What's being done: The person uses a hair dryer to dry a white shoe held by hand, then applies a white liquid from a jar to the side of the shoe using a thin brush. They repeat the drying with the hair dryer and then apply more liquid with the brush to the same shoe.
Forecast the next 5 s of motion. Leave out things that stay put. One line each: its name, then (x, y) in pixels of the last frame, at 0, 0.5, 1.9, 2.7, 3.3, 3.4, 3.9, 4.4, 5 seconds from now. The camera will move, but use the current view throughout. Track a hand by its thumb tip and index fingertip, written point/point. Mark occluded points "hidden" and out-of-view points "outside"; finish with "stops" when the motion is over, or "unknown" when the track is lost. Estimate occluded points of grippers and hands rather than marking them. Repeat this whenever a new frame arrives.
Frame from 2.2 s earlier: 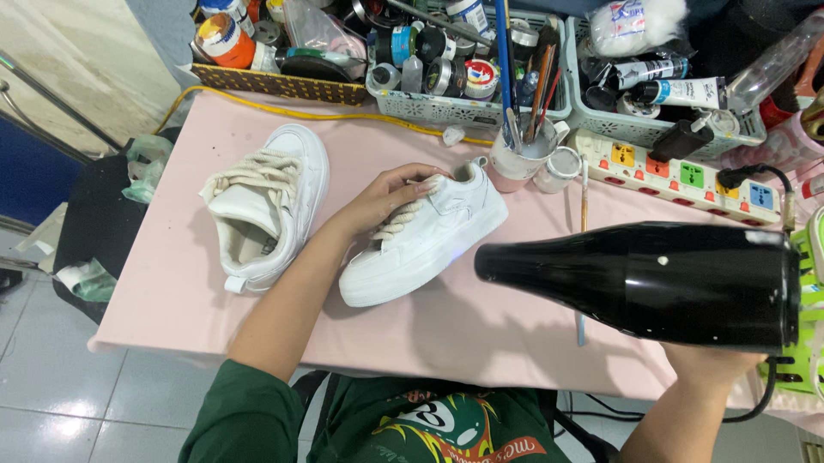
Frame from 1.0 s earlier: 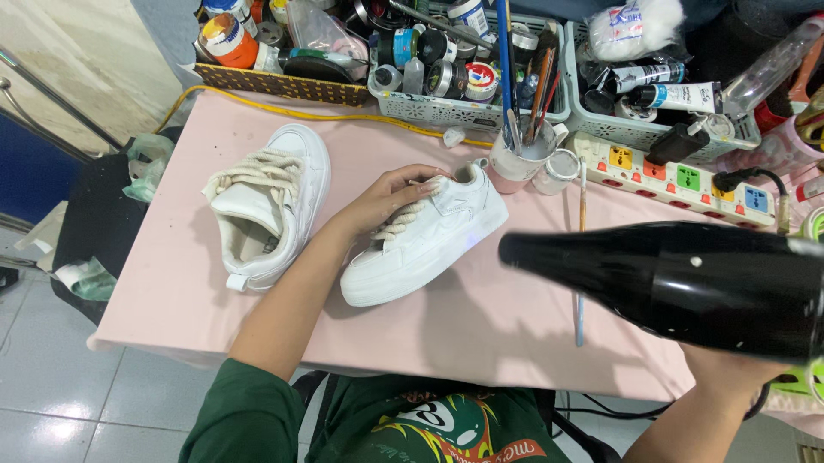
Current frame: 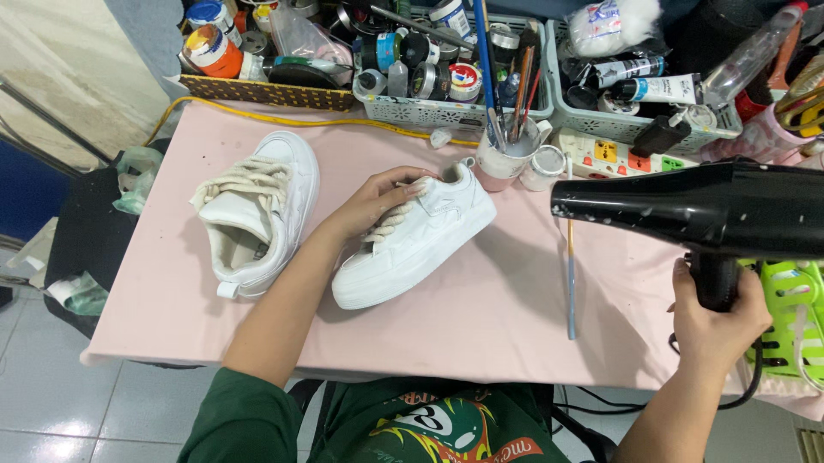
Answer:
black hair dryer: (708, 216) (687, 221) (667, 219) stops
thin brush with blue and wood handle: (570, 251) (570, 251) (714, 149) (696, 110) (607, 109) (615, 108) (620, 107) (718, 142) (584, 263)
right hand: (684, 272)/(703, 276) (668, 265)/(703, 266) (713, 152)/(723, 140) (612, 125)/(612, 127) (562, 153)/(571, 150) (569, 150)/(576, 146) (567, 150)/(573, 152) (658, 128)/(650, 142) (483, 261)/(493, 264)

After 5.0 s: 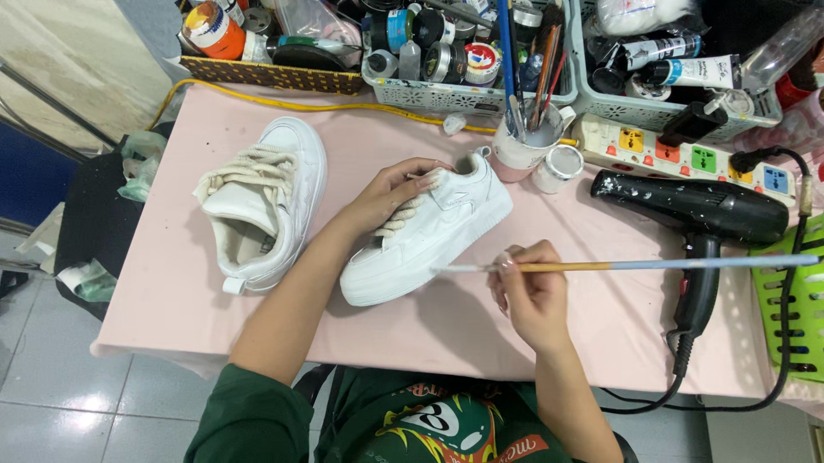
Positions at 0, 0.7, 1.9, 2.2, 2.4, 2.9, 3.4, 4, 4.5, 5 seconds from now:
thin brush with blue and wood handle: (615, 265) (622, 306) (607, 354) (558, 381) (583, 336) (578, 327) (548, 363) (592, 278) (572, 332) (545, 372)
right hand: (505, 261)/(516, 264) (523, 259)/(535, 263) (518, 270)/(526, 293) (455, 310)/(462, 325) (480, 282)/(484, 301) (476, 286)/(480, 301) (448, 305)/(455, 321) (495, 263)/(500, 277) (479, 284)/(482, 303) (476, 288)/(488, 308)

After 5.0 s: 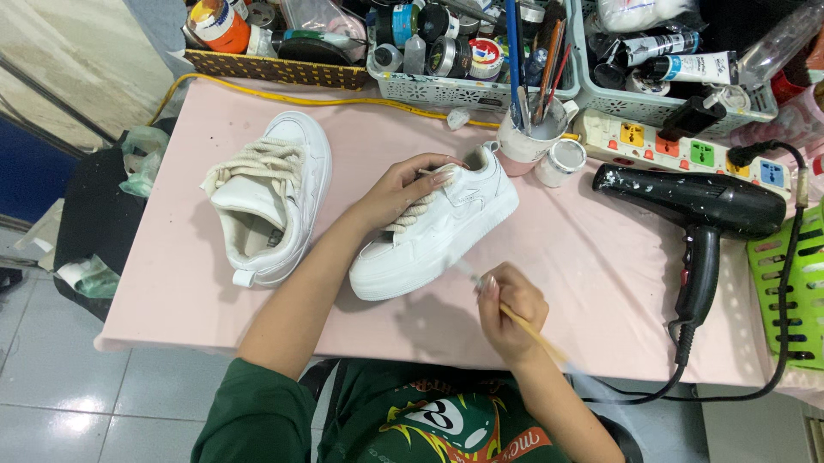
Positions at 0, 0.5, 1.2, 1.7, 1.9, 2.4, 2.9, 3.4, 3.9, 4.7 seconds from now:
thin brush with blue and wood handle: (559, 358) (541, 352) (547, 357) (546, 372) (599, 283) (635, 319) (628, 315) (611, 317) (599, 316) (643, 143)
right hand: (489, 276)/(500, 297) (489, 266)/(498, 285) (470, 288)/(477, 304) (488, 286)/(486, 303) (505, 259)/(504, 277) (536, 273)/(534, 283) (553, 254)/(557, 255) (552, 244)/(558, 248) (536, 250)/(544, 254) (587, 148)/(601, 151)

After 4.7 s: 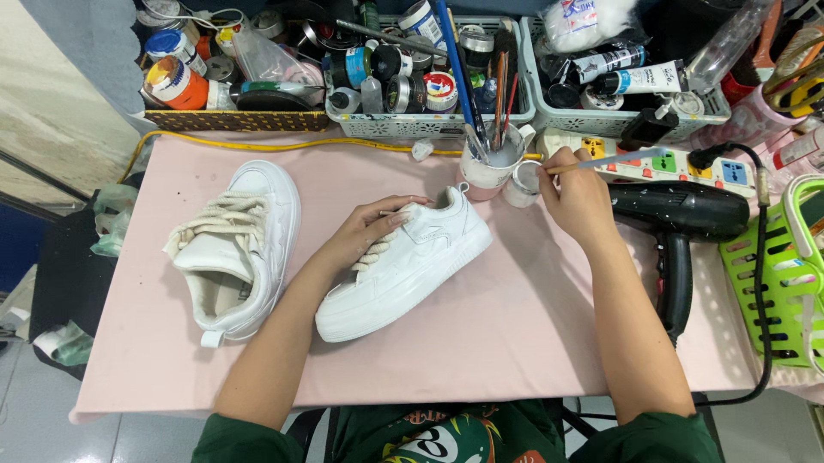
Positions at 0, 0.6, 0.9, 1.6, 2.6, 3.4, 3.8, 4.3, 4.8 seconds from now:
thin brush with blue and wood handle: (590, 163) (588, 165) (689, 152) (551, 338) (560, 338) (584, 332) (531, 398) (547, 364) (533, 356)
right hand: (539, 172)/(553, 174) (541, 164)/(551, 168) (603, 145)/(612, 153) (501, 271)/(514, 273) (509, 275)/(519, 279) (495, 299)/(504, 301) (476, 311)/(487, 317) (496, 285)/(505, 287) (488, 280)/(496, 284)

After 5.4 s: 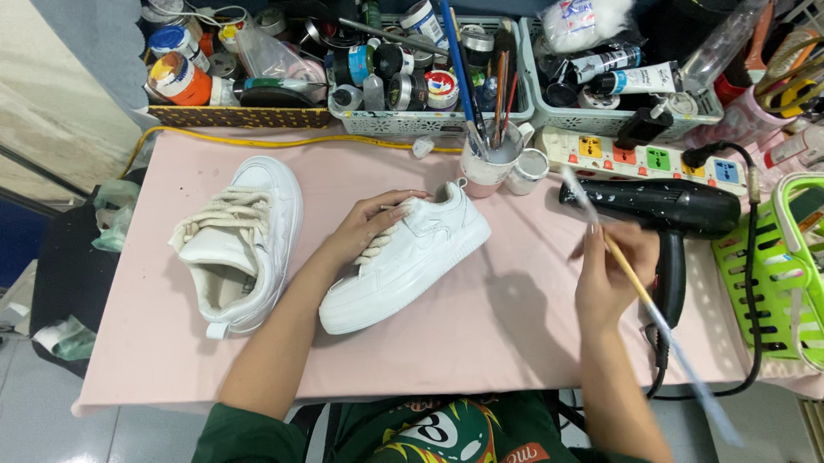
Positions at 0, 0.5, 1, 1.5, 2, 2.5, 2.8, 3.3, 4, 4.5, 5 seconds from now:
black hair dryer: (663, 208) (663, 208) (663, 208) (694, 208) (660, 225) (645, 264) (632, 292) (643, 299) (687, 277) (696, 266) (674, 280)
thin brush with blue and wood handle: (648, 302) (541, 237) (522, 227) stops
left hand: (407, 213)/(424, 198) (398, 199)/(417, 193) (402, 203)/(420, 192) (401, 203)/(418, 189) (398, 200)/(418, 191) stops
right hand: (592, 228)/(611, 229) (543, 200)/(521, 171) (649, 260)/(712, 249) (671, 272)/(695, 261) (645, 285)/(669, 264) (623, 302)/(651, 297) (627, 302)/(688, 268) (629, 315)/(702, 282) (647, 301)/(675, 302) (663, 296)/(690, 296) (640, 301)/(666, 298)

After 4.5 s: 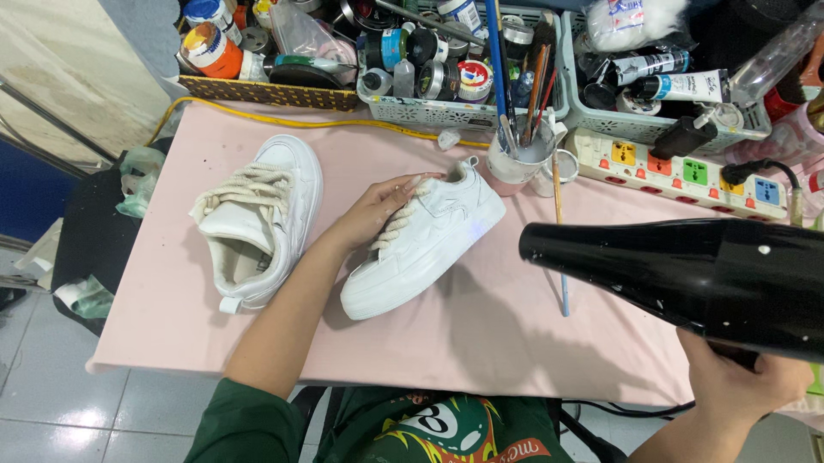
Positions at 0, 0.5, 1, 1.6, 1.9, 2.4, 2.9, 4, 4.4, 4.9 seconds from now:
black hair dryer: (727, 286) (704, 297) (691, 326) (725, 317) (704, 335) (726, 310) (728, 299) (694, 353) (718, 330) (705, 309)
right hand: (686, 314)/(715, 317) (661, 317)/(690, 316) (725, 345)/(765, 297) (709, 333)/outside (701, 322)/(782, 289) (692, 318)/(803, 330) (686, 305)/(752, 298) (695, 312)/(797, 310) (699, 323)/(793, 329) (689, 313)/(810, 329)

